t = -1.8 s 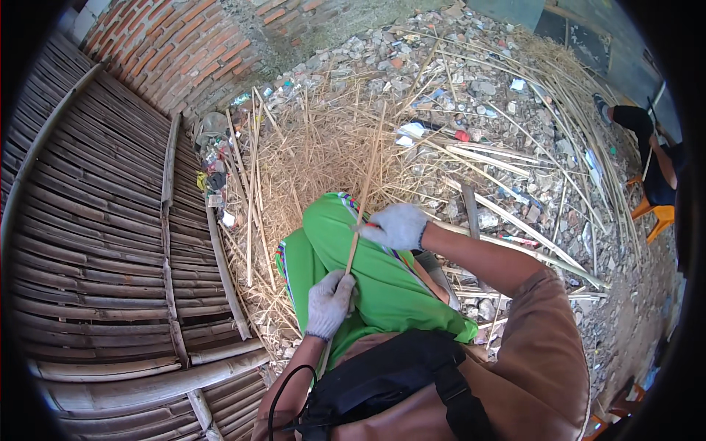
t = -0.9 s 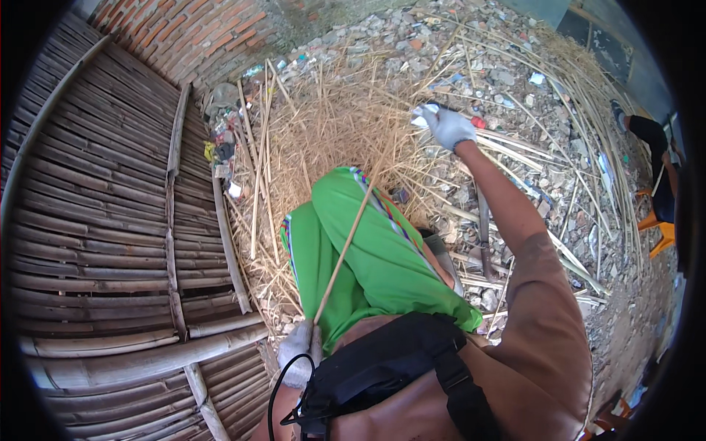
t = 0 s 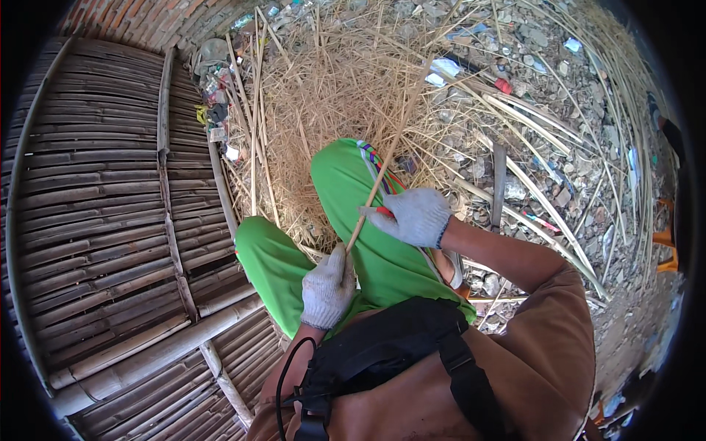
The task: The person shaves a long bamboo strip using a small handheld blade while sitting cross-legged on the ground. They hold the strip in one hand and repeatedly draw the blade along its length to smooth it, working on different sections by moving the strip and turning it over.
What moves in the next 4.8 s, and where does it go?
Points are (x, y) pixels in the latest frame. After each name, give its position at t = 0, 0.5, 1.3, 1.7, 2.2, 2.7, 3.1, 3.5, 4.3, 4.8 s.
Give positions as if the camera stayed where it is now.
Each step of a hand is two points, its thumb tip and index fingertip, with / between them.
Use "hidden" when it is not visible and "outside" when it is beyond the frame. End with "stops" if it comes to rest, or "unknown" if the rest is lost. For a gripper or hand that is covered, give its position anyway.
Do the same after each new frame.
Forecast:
long thin bamboo strip: (373, 192) (370, 192) (345, 237) (351, 210) (354, 206) (344, 225) (341, 211) (349, 194) (341, 212) (338, 228)
small red-handled knife: (378, 211) (381, 198) (429, 79) (378, 185) (372, 185) (412, 103) (406, 127) (356, 205) (369, 161) (408, 92)
left hand: (349, 258)/(344, 252) (340, 268)/(337, 262) (313, 316)/(311, 310) (339, 264)/(336, 255) (340, 265)/(333, 261) (307, 314)/(303, 305) (314, 300)/(315, 296) (332, 247)/(331, 244) (314, 304)/(312, 302) (309, 320)/(311, 317)
right hand: (369, 217)/(402, 218) (369, 203)/(401, 208) (432, 92)/(450, 101) (366, 196)/(394, 197) (358, 195)/(397, 198) (400, 107)/(425, 115) (392, 127)/(422, 142) (344, 211)/(385, 209) (356, 171)/(390, 172) (392, 100)/(416, 106)

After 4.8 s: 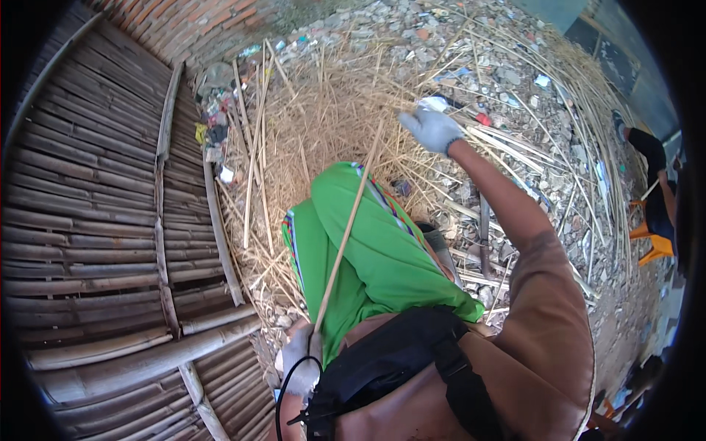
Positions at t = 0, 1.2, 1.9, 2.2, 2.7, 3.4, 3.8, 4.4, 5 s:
long thin bamboo strip: (345, 236) (347, 220) (328, 263) (344, 224) (344, 210) (331, 246) (323, 267) (345, 204) (346, 205)
small red-handled knife: (410, 115) (363, 203) (398, 126) (368, 188) (362, 193) (362, 191) (374, 158) (363, 191) (363, 192)
left hand: (315, 332)/(316, 330) (325, 288)/(321, 292) (300, 366)/(295, 362) (326, 286)/(327, 287) (332, 245)/(333, 250) (301, 337)/(302, 339) (293, 373)/(294, 371) (333, 248)/(331, 254) (332, 250)/(325, 254)
right hand: (399, 120)/(414, 129) (355, 207)/(383, 207) (384, 131)/(404, 147) (355, 191)/(381, 197) (352, 197)/(380, 200) (351, 196)/(381, 205) (362, 163)/(387, 174) (354, 196)/(381, 202) (351, 196)/(381, 202)

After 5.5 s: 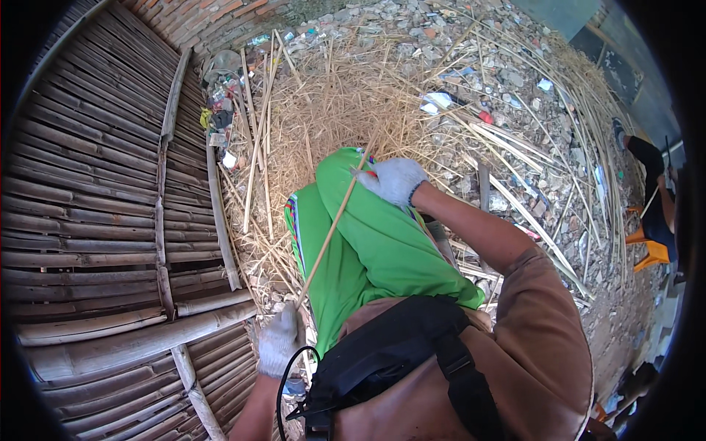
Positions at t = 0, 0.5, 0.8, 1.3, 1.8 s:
long thin bamboo strip: (332, 229) (332, 237) (345, 184) (350, 186) (326, 234)
small red-handled knife: (367, 173) (375, 150) (365, 175) (367, 174) (372, 166)
left hand: (298, 319)/(291, 317) (303, 323)/(302, 323) (335, 217)/(329, 225) (336, 218)/(329, 222) (294, 317)/(289, 319)
right hand: (358, 177)/(384, 186) (368, 148)/(390, 163) (356, 178)/(383, 184) (356, 177)/(383, 187) (361, 168)/(387, 179)

